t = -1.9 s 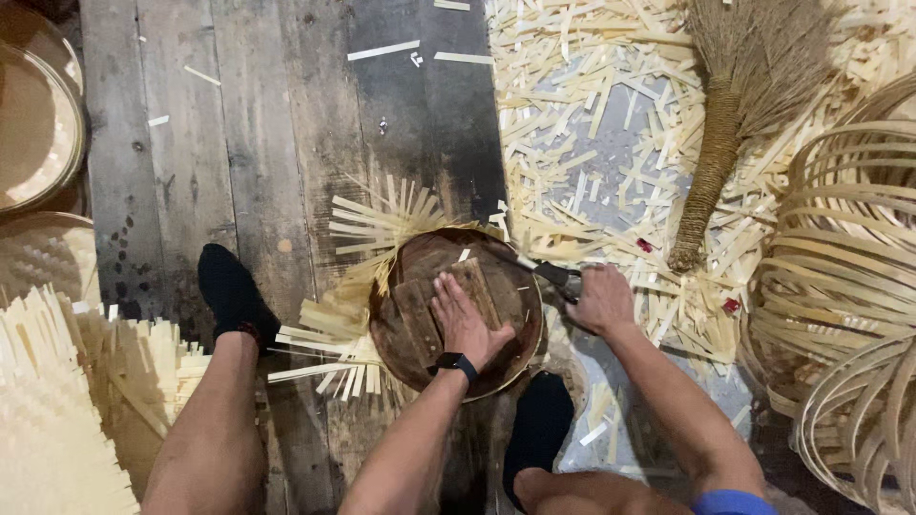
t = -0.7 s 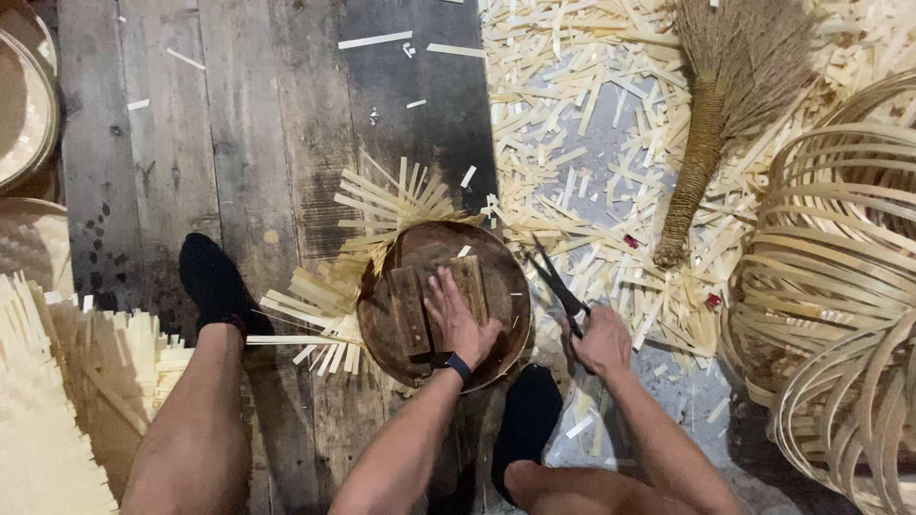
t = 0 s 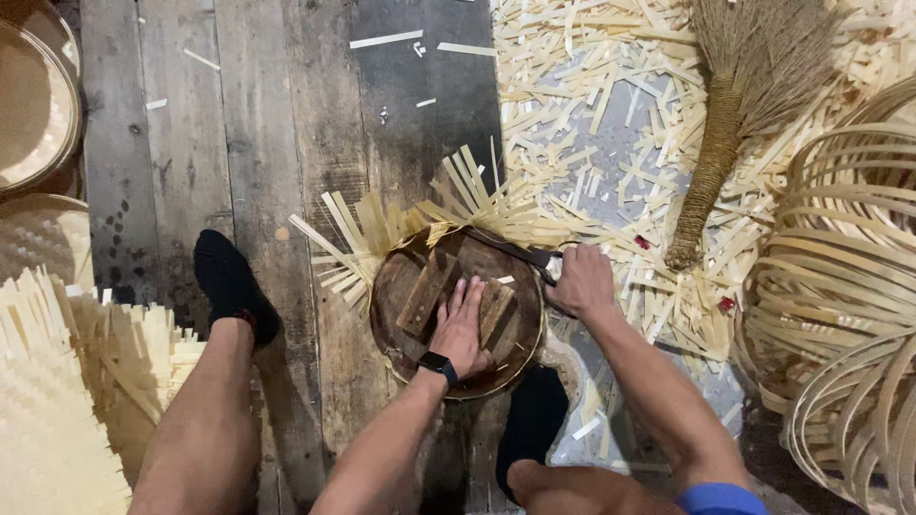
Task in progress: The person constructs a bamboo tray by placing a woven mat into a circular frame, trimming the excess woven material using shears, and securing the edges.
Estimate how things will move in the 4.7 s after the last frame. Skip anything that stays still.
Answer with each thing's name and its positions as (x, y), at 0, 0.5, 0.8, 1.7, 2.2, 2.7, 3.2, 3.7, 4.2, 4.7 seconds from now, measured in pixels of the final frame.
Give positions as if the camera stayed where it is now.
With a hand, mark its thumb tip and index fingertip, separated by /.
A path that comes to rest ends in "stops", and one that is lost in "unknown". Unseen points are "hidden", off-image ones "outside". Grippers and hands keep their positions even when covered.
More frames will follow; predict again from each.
black metal shears: (532, 256) (534, 257) (545, 264) (543, 256) (529, 257) (539, 265) (532, 267) (527, 266) (485, 251) (490, 248)
round wooden mold with two handles: (457, 310) (456, 310) (453, 312) (442, 308) (437, 316) (435, 319) (434, 319) (426, 321) (412, 312) (412, 312)
round woven bamboo tray: (457, 310) (456, 310) (453, 312) (442, 308) (437, 316) (435, 319) (434, 319) (426, 321) (412, 315) (412, 315)
left hand: (479, 351)/(478, 283) (465, 345)/(485, 298) (459, 351)/(485, 310) (459, 348)/(452, 305) (485, 288)/(397, 283) (494, 312)/(413, 274) (493, 336)/(429, 271) (475, 363)/(448, 281) (528, 344)/(542, 332) (507, 360)/(508, 351)
right hand: (555, 286)/(579, 275) (555, 281)/(577, 267) (568, 284)/(582, 269) (565, 266)/(584, 264) (561, 275)/(575, 272) (562, 287)/(574, 277) (562, 278)/(573, 274) (559, 283)/(566, 278) (523, 266)/(535, 259) (518, 261)/(532, 250)

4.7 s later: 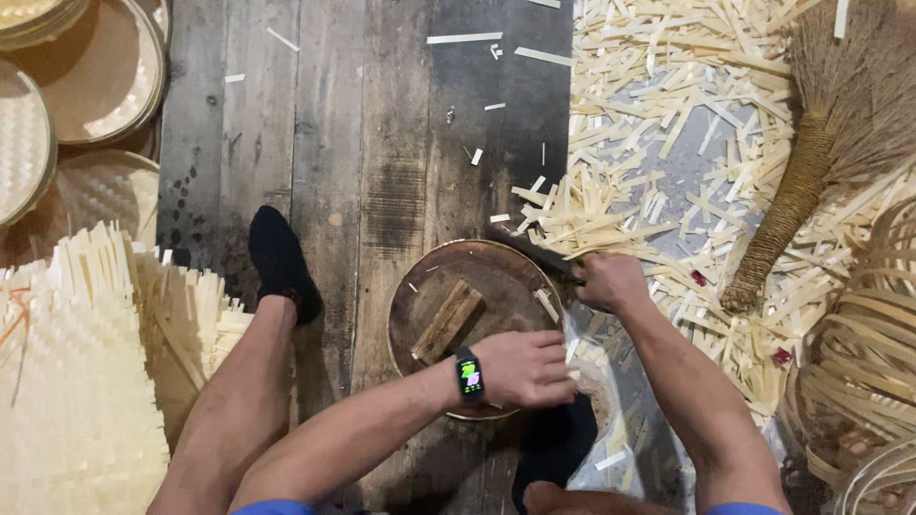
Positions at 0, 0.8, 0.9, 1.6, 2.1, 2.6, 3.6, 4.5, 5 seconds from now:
black metal shears: (555, 263) (663, 278) stops
round wooden mold with two handles: (477, 322) (496, 334) (497, 334) (485, 334) (481, 328) (487, 296) (477, 339) (522, 435) (503, 444)
round woven bamboo tray: (477, 326) (496, 335) (497, 335) (484, 333) (482, 326) (488, 294) (488, 329) (256, 15) (256, 15)
square woven bamboo mat: (72, 386) (72, 386) (72, 386) (72, 386) (72, 386) (72, 386) (72, 386) (72, 386) outside
left hand: (562, 387)/(564, 378) (541, 260)/(531, 258) (541, 261)/(529, 259) (428, 268)/(417, 271) (405, 335)/(406, 339) (454, 366)/(449, 367) (395, 351)/(422, 334) (351, 251)/(328, 223) (218, 448)/(157, 450)
right hand: (581, 279)/(597, 269) (574, 336)/(579, 339) (575, 335)/(579, 340) (562, 355)/(566, 351) (557, 357)/(561, 349) (561, 345)/(566, 348) (490, 389)/(493, 344) (620, 346)/(614, 326) (573, 342)/(565, 330)

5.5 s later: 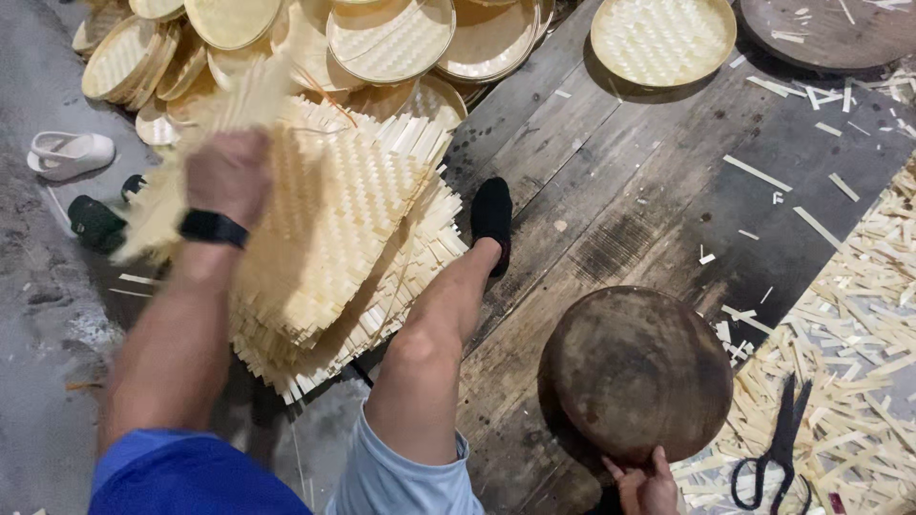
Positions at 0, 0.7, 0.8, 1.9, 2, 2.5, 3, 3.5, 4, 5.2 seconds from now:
round wooden mold with two handles: (641, 373) (662, 373) (662, 373) hidden hidden hidden hidden hidden hidden hidden
square woven bamboo mat: (293, 207) (439, 84) (608, 176) (640, 342) (642, 344) (668, 334) (705, 348) (692, 348) (718, 352) (699, 360)
left hand: (262, 155)/(265, 158) (432, 184)/(448, 170) (546, 293)/(560, 289) (566, 332)/(562, 289) (571, 334)/(570, 289) (577, 395)/(629, 365) (596, 402)/(650, 380) (605, 416)/(655, 383) (610, 424)/(659, 392) (606, 424)/(649, 392)
right hand: (662, 441)/(648, 436) (712, 459)/(694, 467) (760, 474)/(728, 450) (659, 421)/(705, 422) (659, 420)/(702, 421) (672, 412)/(721, 419) (747, 456)/(801, 462) unknown

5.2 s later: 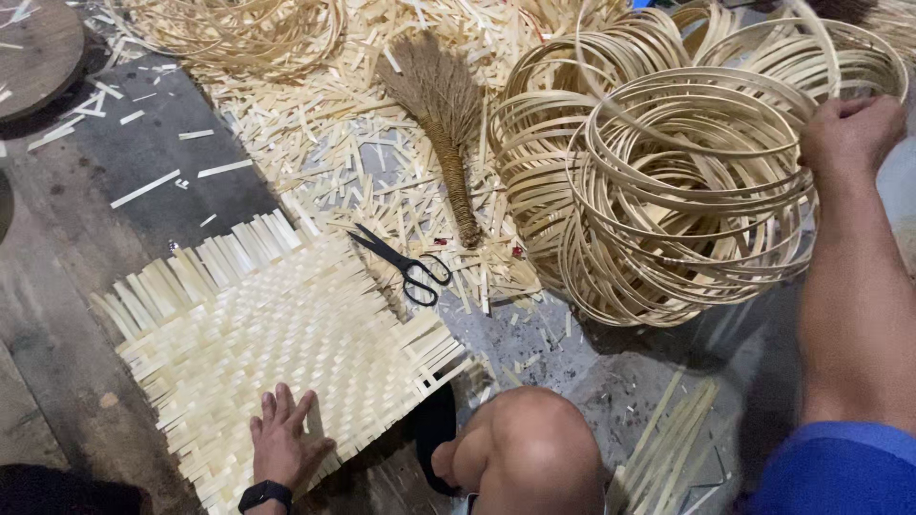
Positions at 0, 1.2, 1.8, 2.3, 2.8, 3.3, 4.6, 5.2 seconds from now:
square woven bamboo mat: (272, 358) (246, 352) stops
thin bamboo hoop: (707, 69) (284, 333) (314, 373) (262, 324) (262, 312) (245, 311) (281, 363) (263, 357)
left hand: (334, 443)/(309, 392) (112, 406)/(140, 419) (157, 381)/(164, 405) (127, 409)/(166, 401) (138, 423)/(174, 430) (130, 433)/(178, 442) (132, 410)/(154, 432) (173, 430)/(150, 420)
right hand: (839, 110)/(847, 110) (342, 216)/(363, 238) (324, 255)/(358, 260) (349, 237)/(356, 268) (353, 231)/(371, 266) (362, 257)/(363, 291) (350, 253)/(357, 275) (336, 307)/(334, 291)

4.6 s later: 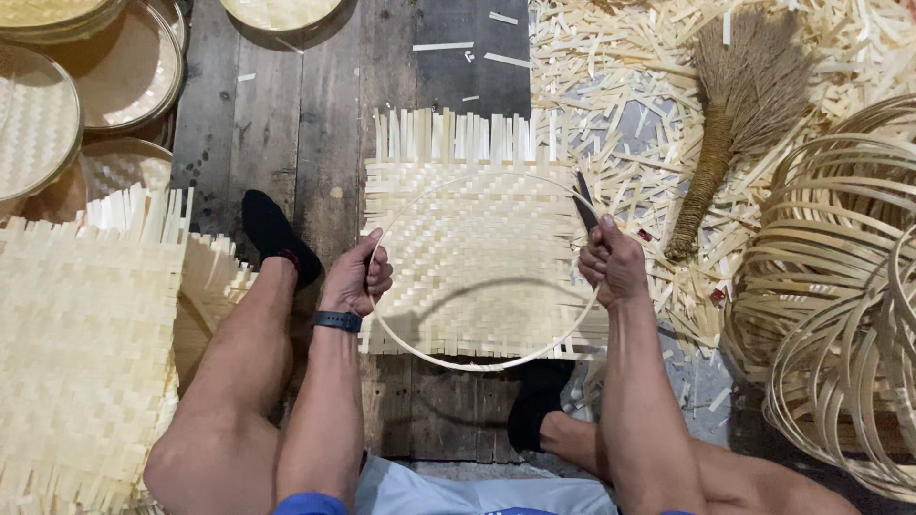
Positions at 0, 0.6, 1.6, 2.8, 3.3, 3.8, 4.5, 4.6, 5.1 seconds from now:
square woven bamboo mat: (469, 249) (469, 249) (469, 249) (461, 208) (472, 203) (472, 205) (482, 240) (479, 240) (488, 237)
thin bamboo hoop: (484, 270) (465, 249) (468, 251) (466, 245) (475, 240) (472, 242) (479, 263) (476, 261) (484, 255)
left hand: (375, 229)/(378, 256) (382, 257)/(374, 239) (388, 268)/(382, 259) (439, 197)/(432, 175) (462, 163)/(461, 162) (467, 163)/(472, 158) (479, 172)/(466, 189) (480, 172)/(466, 189) (446, 167)/(443, 161)
right hand: (605, 216)/(596, 240) (545, 248)/(552, 233) (547, 245)/(553, 244) (438, 336)/(443, 274) (431, 324)/(441, 277) (478, 213)/(486, 192) (531, 197)/(528, 221) (533, 197)/(530, 222) (457, 155)/(456, 172)

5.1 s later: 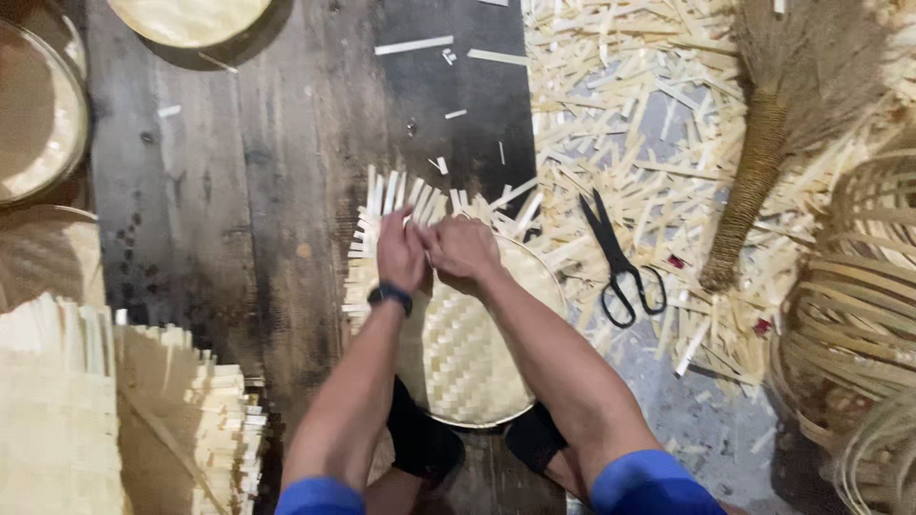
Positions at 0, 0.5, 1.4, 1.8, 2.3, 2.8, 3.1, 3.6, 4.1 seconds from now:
round wooden mold with two handles: hidden hidden hidden hidden hidden (465, 312) (472, 329) (487, 336) (483, 345)
square woven bamboo mat: (475, 326) (467, 328) (468, 326) (485, 336) (473, 317) (465, 316) (472, 332) (487, 339) (483, 347)
left hand: (415, 226)/(412, 214) (376, 262)/(385, 286) (379, 302)/(371, 298) (389, 357)/(369, 348) (382, 307)/(388, 306) (313, 315)/(331, 292) (376, 281)/(350, 273) (494, 284)/(475, 262) (499, 271)/(496, 252)
right hand: (425, 220)/(429, 232) (397, 246)/(432, 245) (534, 271)/(535, 257) (694, 351)/(711, 333) (552, 305)/(566, 310) (589, 262)/(561, 262) (577, 277)/(565, 281) (539, 268)/(540, 254) (521, 284)/(528, 265)

